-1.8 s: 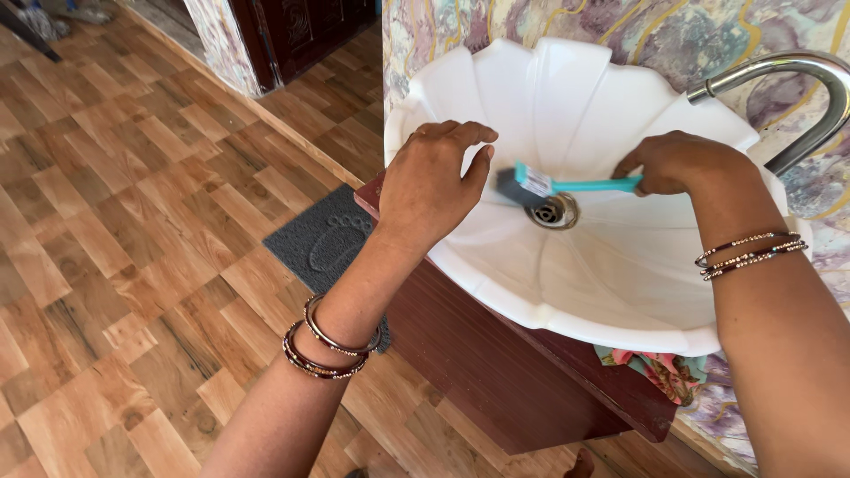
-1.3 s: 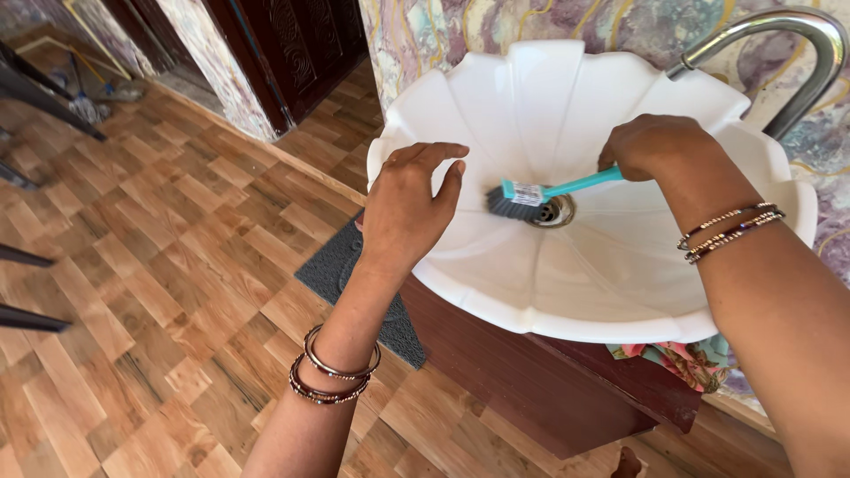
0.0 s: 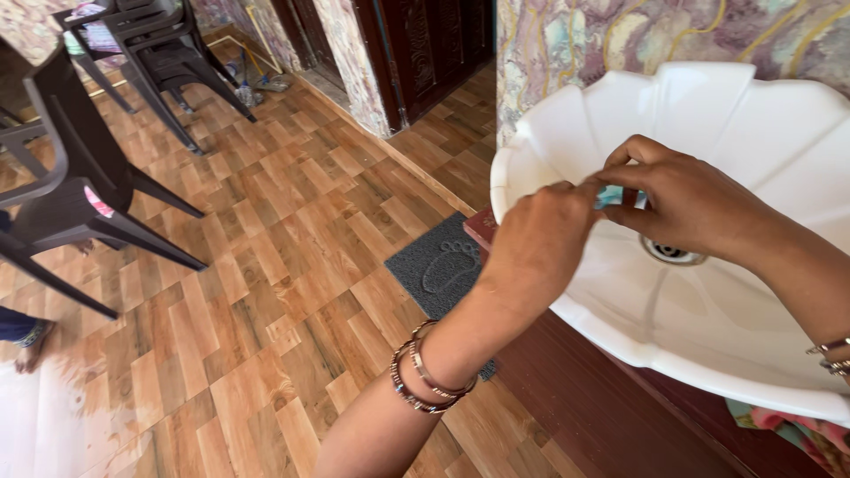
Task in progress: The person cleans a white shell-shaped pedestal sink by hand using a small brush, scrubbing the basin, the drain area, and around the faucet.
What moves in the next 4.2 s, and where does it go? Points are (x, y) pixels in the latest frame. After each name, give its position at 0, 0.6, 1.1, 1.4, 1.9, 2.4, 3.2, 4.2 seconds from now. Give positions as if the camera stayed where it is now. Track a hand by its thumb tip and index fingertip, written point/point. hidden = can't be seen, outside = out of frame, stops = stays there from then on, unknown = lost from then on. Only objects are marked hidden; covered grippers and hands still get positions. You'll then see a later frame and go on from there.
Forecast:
teal scrub brush with dark bristles: (612, 197) (628, 183) (612, 186) (633, 187) (641, 195) (641, 202) (642, 208) (661, 203)
left hand: (600, 212)/(592, 183) (601, 192)/(600, 182) (619, 197)/(608, 174) (614, 195)/(602, 180) (614, 209)/(601, 167) (613, 209)/(600, 177) stops
right hand: (608, 217)/(594, 190) (631, 194)/(628, 177) (632, 189)/(620, 156) (633, 204)/(628, 179) (637, 213)/(631, 192) (630, 221)/(623, 198) (624, 223)/(619, 194) (639, 226)/(639, 192)

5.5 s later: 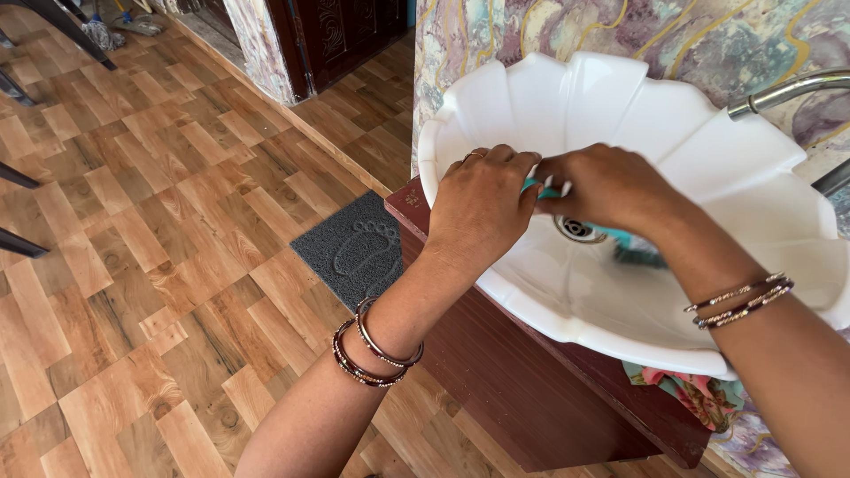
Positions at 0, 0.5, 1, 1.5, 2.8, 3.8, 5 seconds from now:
teal scrub brush with dark bristles: (587, 216) (557, 192) (551, 195) (558, 195) (578, 167) (602, 148) (620, 174)
left hand: (535, 190)/(528, 162) (537, 189)/(529, 156) (536, 188)/(528, 161) (536, 190)/(528, 164) (538, 189)/(526, 153) (543, 198)/(536, 160) (537, 170)/(542, 138)
right hand: (540, 214)/(546, 193) (542, 208)/(537, 181) (542, 211)/(541, 194) (542, 209)/(532, 190) (563, 193)/(550, 176) (596, 180)/(576, 169) (636, 196)/(619, 189)

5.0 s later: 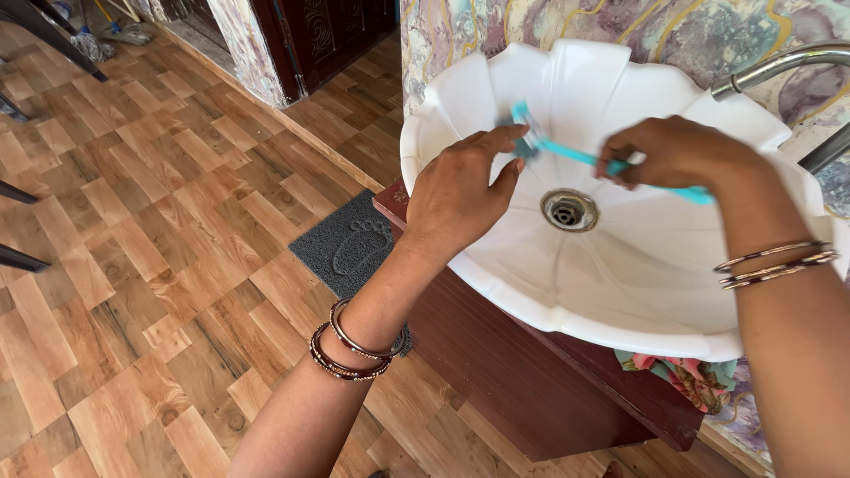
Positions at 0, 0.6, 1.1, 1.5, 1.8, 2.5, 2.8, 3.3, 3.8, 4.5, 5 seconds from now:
teal scrub brush with dark bristles: (604, 163) (622, 174) (608, 190) (577, 182) (585, 189) (579, 210) (592, 207) (597, 187) (597, 185) (528, 176) (557, 161)
right hand: (621, 185)/(604, 178) (652, 197)/(631, 191) (627, 205)/(607, 190) (599, 194)/(584, 178) (609, 203)/(590, 187) (611, 213)/(586, 198) (645, 199)/(612, 195) (630, 202)/(606, 186) (642, 194)/(614, 182) (567, 196)/(544, 175) (569, 182)/(558, 154)

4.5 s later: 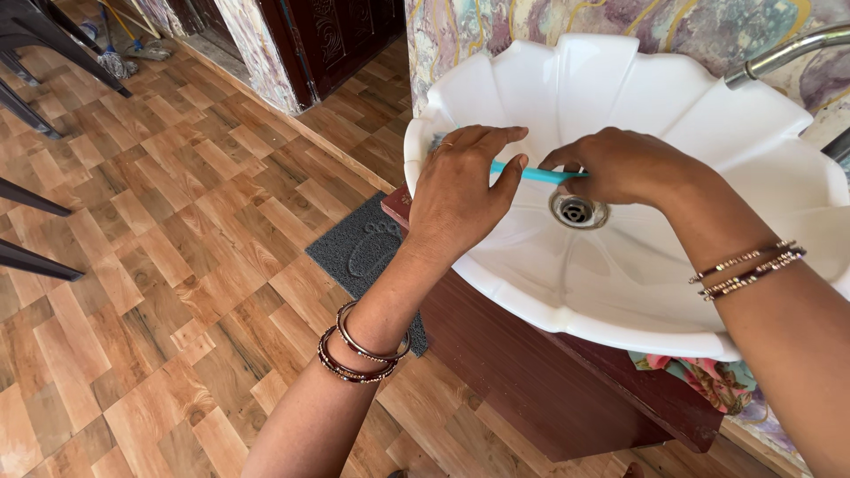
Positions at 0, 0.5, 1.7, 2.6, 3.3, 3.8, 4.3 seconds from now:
teal scrub brush with dark bristles: (534, 174) (562, 158) (550, 176) (541, 165) (596, 153) (609, 151) (625, 162)
left hand: (521, 160)/(520, 134) (519, 161)/(518, 136) (574, 225)/(561, 150) (522, 162)/(506, 145) (519, 171)/(509, 145) (517, 170)/(511, 134) (518, 166)/(507, 127)
right hand: (573, 192)/(550, 172) (575, 178)/(563, 150) (548, 138)/(555, 154) (543, 179)/(537, 159) (578, 170)/(591, 146) (583, 169)/(588, 145) (585, 161)/(599, 141)

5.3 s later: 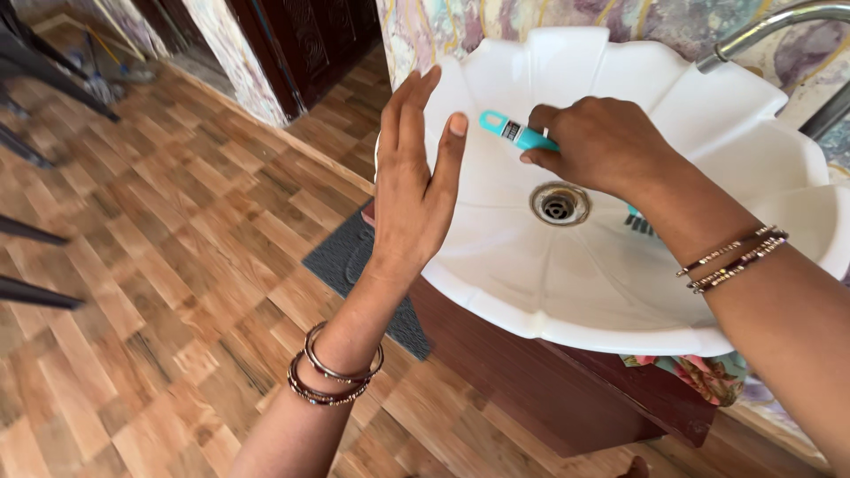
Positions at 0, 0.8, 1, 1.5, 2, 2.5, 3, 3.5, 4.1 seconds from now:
teal scrub brush with dark bristles: (564, 157) (501, 191) (516, 159) (498, 180) (519, 185) (498, 191) (523, 175) (573, 166) (584, 116)
left hand: (462, 120)/(435, 69) (441, 119)/(415, 63) (452, 120)/(425, 70) (482, 143)/(471, 108) (491, 151)/(495, 122) (488, 153)/(495, 136) (491, 156)/(492, 135) (487, 157)/(488, 138) (481, 163)/(480, 139)
right hand: (525, 158)/(545, 137) (460, 173)/(465, 157) (483, 164)/(491, 147) (486, 206)/(497, 188) (505, 217)/(506, 194) (505, 211)/(517, 205) (508, 205)/(508, 190) (564, 184)/(574, 185) (591, 163)/(588, 115)

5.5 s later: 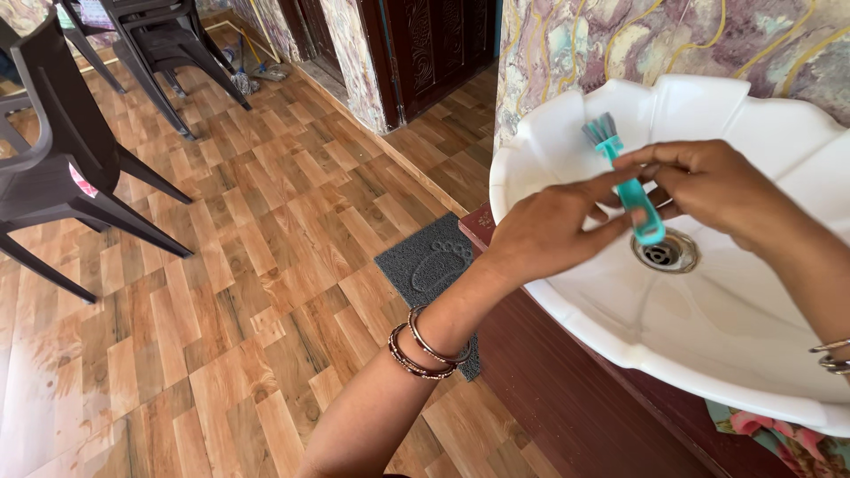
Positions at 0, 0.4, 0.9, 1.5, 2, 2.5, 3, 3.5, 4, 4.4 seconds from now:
teal scrub brush with dark bristles: (628, 183) (625, 166) (629, 163) (642, 196) (723, 220) (828, 246) (821, 273) outside outside (725, 258)
left hand: (648, 237)/(637, 170) (610, 155)/(603, 149) (632, 170)/(634, 109) (628, 197)/(624, 172) (658, 215)/(667, 188) (741, 270)/(728, 241) (719, 309)/(719, 271) (806, 282)/(798, 238) (774, 286)/(789, 250) (650, 280)/(657, 249)
right hand: (657, 176)/(624, 168) (618, 185)/(632, 163) (627, 183)/(620, 146) (637, 204)/(630, 188) (831, 344)/(808, 334) outside outside outside outside (783, 298)/(778, 259)

